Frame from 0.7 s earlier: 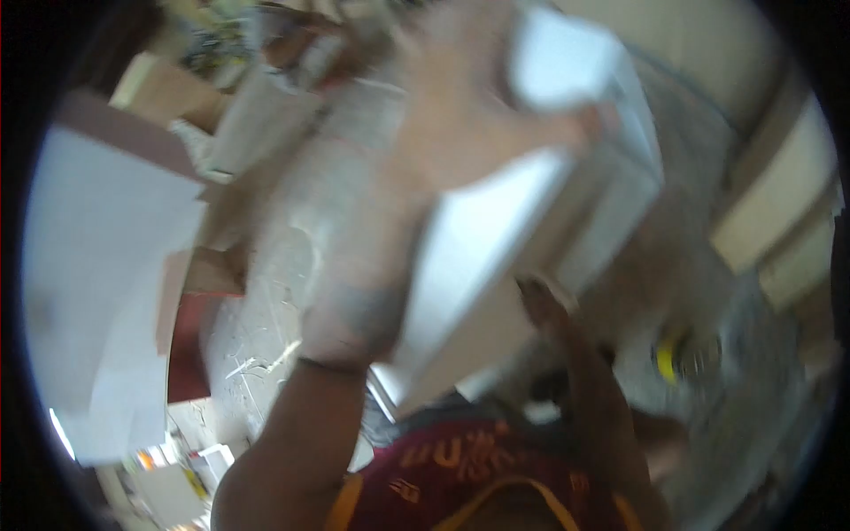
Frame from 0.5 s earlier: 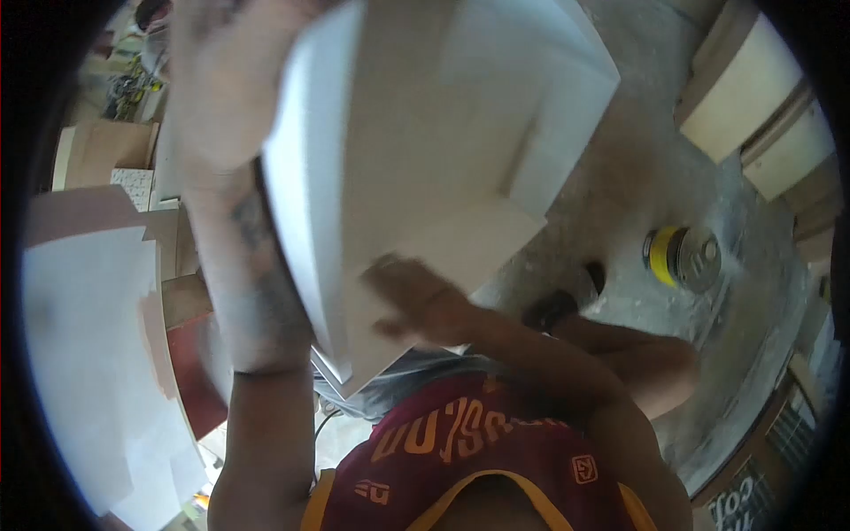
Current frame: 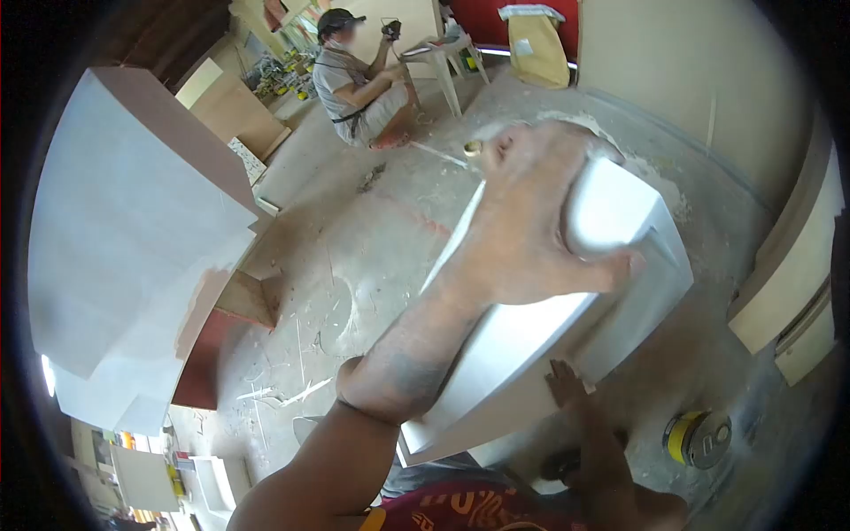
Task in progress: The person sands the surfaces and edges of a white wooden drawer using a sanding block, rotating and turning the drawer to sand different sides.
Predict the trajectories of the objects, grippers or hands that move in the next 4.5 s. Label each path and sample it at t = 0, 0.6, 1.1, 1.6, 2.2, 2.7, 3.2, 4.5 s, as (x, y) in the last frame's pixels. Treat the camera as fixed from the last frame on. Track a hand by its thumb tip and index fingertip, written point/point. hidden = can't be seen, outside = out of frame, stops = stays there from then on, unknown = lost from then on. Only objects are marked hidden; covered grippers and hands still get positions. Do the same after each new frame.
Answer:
white wooden drawer: (551, 312) (537, 344) (515, 356) (520, 344) (513, 346) (526, 350) (517, 357) (517, 335)
sanding block: (559, 372) (512, 424) (531, 414) hidden hidden hidden (500, 440) hidden
left hand: (615, 262)/(601, 154) (651, 289)/(626, 165) (633, 300)/(606, 170) (639, 268)/(606, 159) (630, 259)/(585, 150) (651, 265)/(605, 141) (644, 273)/(602, 142) (626, 232)/(572, 126)
right hand: (543, 380)/(549, 363) (492, 420)/(485, 402) (506, 424)/(508, 400) (445, 446)/(439, 431) (458, 443)/(448, 429) (454, 445)/(447, 432) (479, 443)/(472, 432) (447, 447)/(448, 439)

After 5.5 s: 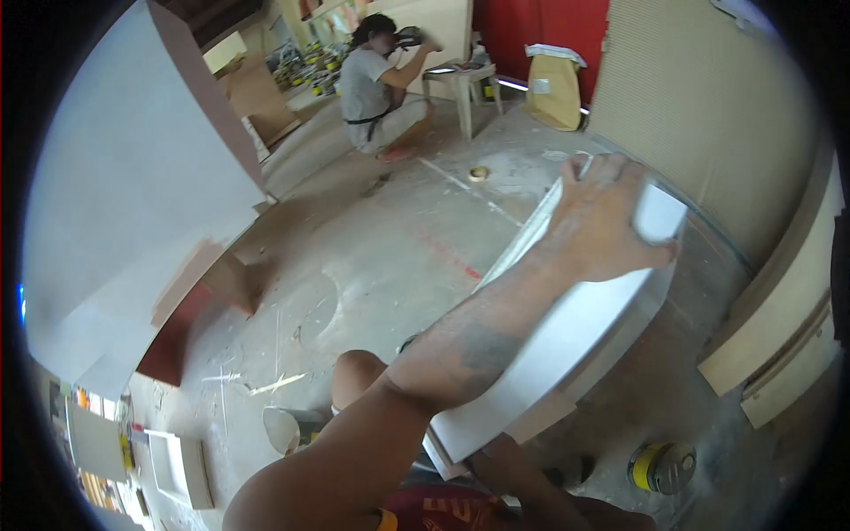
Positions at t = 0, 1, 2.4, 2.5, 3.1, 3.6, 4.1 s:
white wooden drawer: (564, 325) (578, 311) (585, 244) (585, 246) (575, 277) (592, 308) (566, 303)
sanding block: hidden (506, 396) (534, 384) (534, 381) (470, 396) (507, 403) (515, 388)
left hand: (667, 258)/(643, 170) (656, 269)/(645, 192) (614, 217)/(613, 162) (616, 219)/(614, 162) (645, 247)/(638, 178) (673, 268)/(665, 189) (653, 258)/(640, 182)
right hand: (460, 448)/(458, 426) (490, 405)/(493, 379) (512, 399)/(522, 376) (509, 396)/(518, 375) (463, 415)/(464, 383) (480, 422)/(473, 410) (487, 416)/(478, 406)

